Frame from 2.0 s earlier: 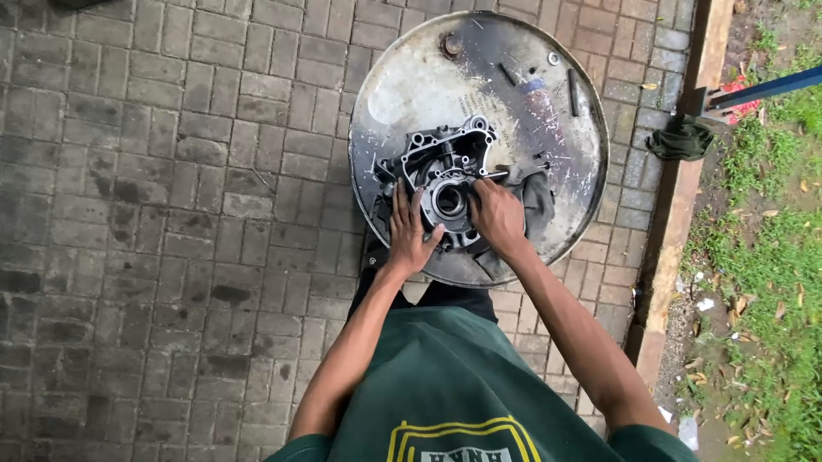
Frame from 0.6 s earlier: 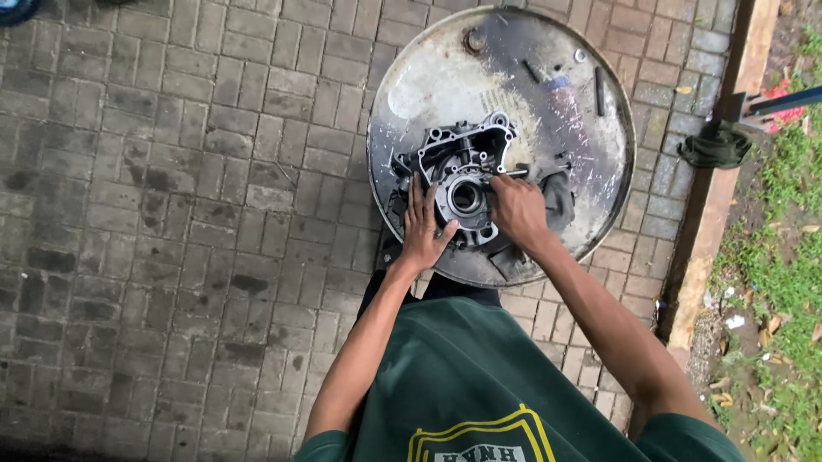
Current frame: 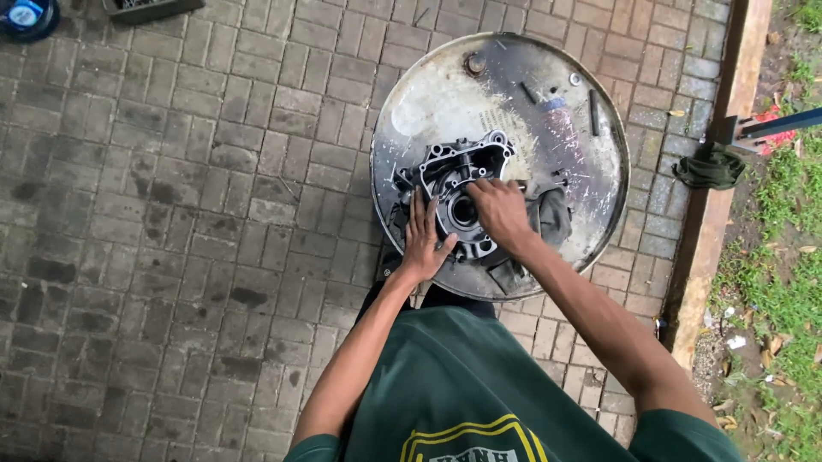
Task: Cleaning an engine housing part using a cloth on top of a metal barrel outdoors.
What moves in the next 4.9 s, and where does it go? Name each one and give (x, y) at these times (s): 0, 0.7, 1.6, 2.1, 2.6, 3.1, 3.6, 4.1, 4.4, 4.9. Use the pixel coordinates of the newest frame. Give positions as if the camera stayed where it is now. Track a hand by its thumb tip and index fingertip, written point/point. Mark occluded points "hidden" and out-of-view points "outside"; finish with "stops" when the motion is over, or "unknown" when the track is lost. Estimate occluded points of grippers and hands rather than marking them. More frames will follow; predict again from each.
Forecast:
small dark grey scouring cloth: (470, 191) (486, 194) (479, 192) (478, 191) (464, 191) (460, 185) (497, 203) (475, 191) (480, 196) (474, 192)
right hand: (480, 198)/(474, 198) (492, 200)/(489, 198) (487, 201)/(481, 197) (491, 202)/(483, 200) (473, 201)/(465, 197) (471, 196)/(465, 190) (493, 214)/(497, 208) (474, 196)/(476, 198) (482, 204)/(484, 206) (474, 199)/(476, 201)

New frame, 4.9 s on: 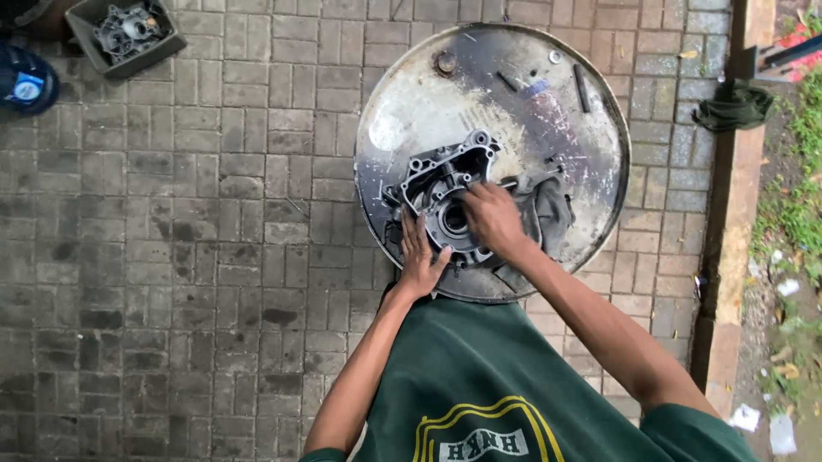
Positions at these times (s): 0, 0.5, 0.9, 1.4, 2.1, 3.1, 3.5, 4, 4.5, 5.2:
grey metal engine housing: (448, 200) (450, 199) (449, 199) (449, 201) (446, 199) (448, 200) (444, 188) (460, 190) (463, 192) (469, 180)
small dark grey scouring cloth: (462, 199) (483, 201) (476, 203) (472, 202) (456, 199) (486, 221) (475, 218) (481, 222) (457, 219) (461, 218)
left hand: (450, 248)/(421, 212) (452, 248)/(420, 211) (451, 248)/(421, 211) (450, 248)/(421, 212) (451, 249)/(421, 212) (450, 252)/(422, 213) (401, 246)/(407, 215) (378, 179)/(391, 173) (427, 173)/(448, 149) (425, 175)/(466, 155)
right hand: (463, 207)/(466, 208) (482, 211)/(487, 212) (473, 210)/(480, 211) (473, 211)/(473, 206) (461, 207)/(460, 209) (481, 221)/(486, 210) (468, 211)/(476, 209) (471, 219)/(485, 219) (444, 217)/(455, 219) (445, 219)/(456, 218)

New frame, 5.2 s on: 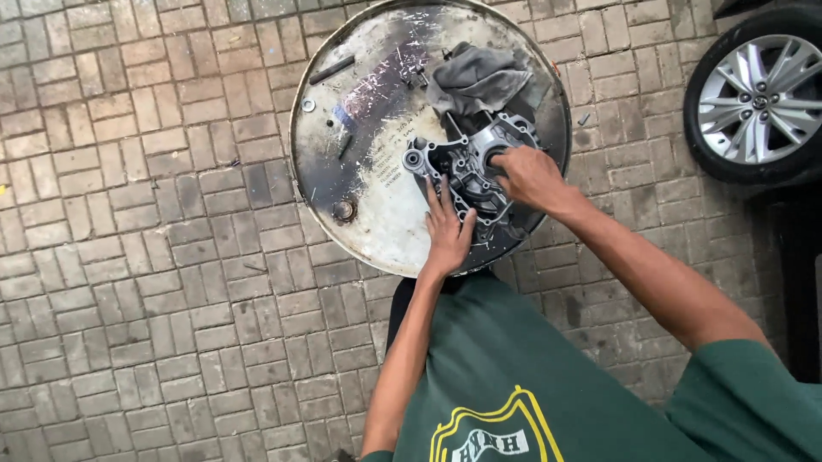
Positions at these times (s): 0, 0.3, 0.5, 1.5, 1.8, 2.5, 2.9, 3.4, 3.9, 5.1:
right hand: (499, 179)/(494, 168) (490, 175)/(486, 159) (491, 173)/(486, 156) (486, 167)/(482, 155) (495, 172)/(492, 157) (490, 173)/(487, 159) (485, 175)/(485, 159) (493, 177)/(489, 161) (494, 180)/(492, 167) (503, 178)/(496, 171)

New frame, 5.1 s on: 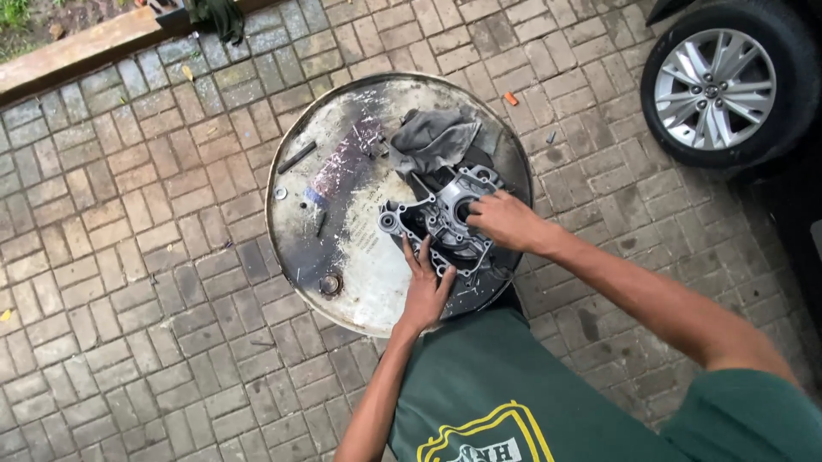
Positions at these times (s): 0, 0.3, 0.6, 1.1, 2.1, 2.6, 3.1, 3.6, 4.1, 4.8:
small dark grey scouring cloth: (469, 212) (469, 213) (471, 211) (470, 213) (464, 210) (456, 215) (462, 211) (466, 211) (520, 218) (503, 235)
left hand: (456, 268)/(430, 234) (456, 268)/(431, 235) (456, 267)/(431, 234) (456, 267)/(431, 235) (457, 265)/(431, 233) (453, 267)/(430, 235) (454, 266)/(430, 234) (454, 267)/(431, 236) (456, 267)/(432, 236) (470, 280)/(434, 239)
right hand: (477, 228)/(469, 222) (475, 232)/(470, 223) (483, 228)/(478, 221) (483, 226)/(475, 218) (476, 229)/(465, 219) (463, 228)/(452, 218) (470, 228)/(456, 214) (481, 225)/(470, 217) (503, 219)/(513, 212) (503, 233)/(505, 227)

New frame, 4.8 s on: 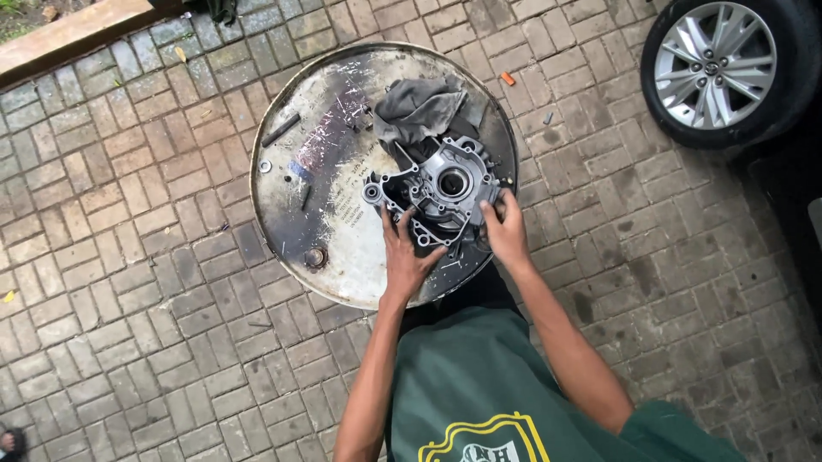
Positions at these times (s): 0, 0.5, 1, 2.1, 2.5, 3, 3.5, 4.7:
grey metal engine housing: (435, 193) (440, 194) (432, 200) (423, 200) stops
small dark grey scouring cloth: (485, 205) (507, 190) (488, 175) (477, 183) (476, 180) (472, 176) (469, 176) (468, 169)
left hand: (451, 250)/(414, 208) (460, 252)/(421, 215) (467, 255)/(426, 229) (452, 256)/(420, 229) stops
right hand: (485, 203)/(488, 198) (504, 185)/(502, 184) (473, 173)/(490, 189) (469, 187)/(474, 194) (465, 186)/(471, 192) (466, 181)/(475, 181) (461, 185)/(471, 187) (461, 173)/(470, 176)

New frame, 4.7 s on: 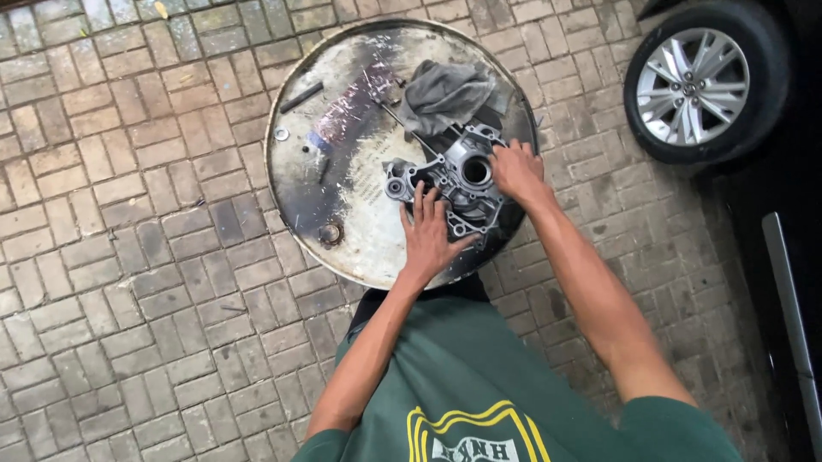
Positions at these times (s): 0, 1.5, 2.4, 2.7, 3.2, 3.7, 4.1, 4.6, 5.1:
small dark grey scouring cloth: (496, 154) (495, 156) (496, 155) (499, 161) (496, 157) (499, 159) (496, 151) (526, 136) (503, 161)
right hand: (490, 157)/(495, 161) (492, 160)/(499, 164) (494, 157)/(501, 165) (499, 163)/(504, 169) (496, 157)/(501, 163) (494, 165)/(498, 170) (492, 147)/(500, 158) (510, 165)/(516, 126) (507, 180)/(498, 164)

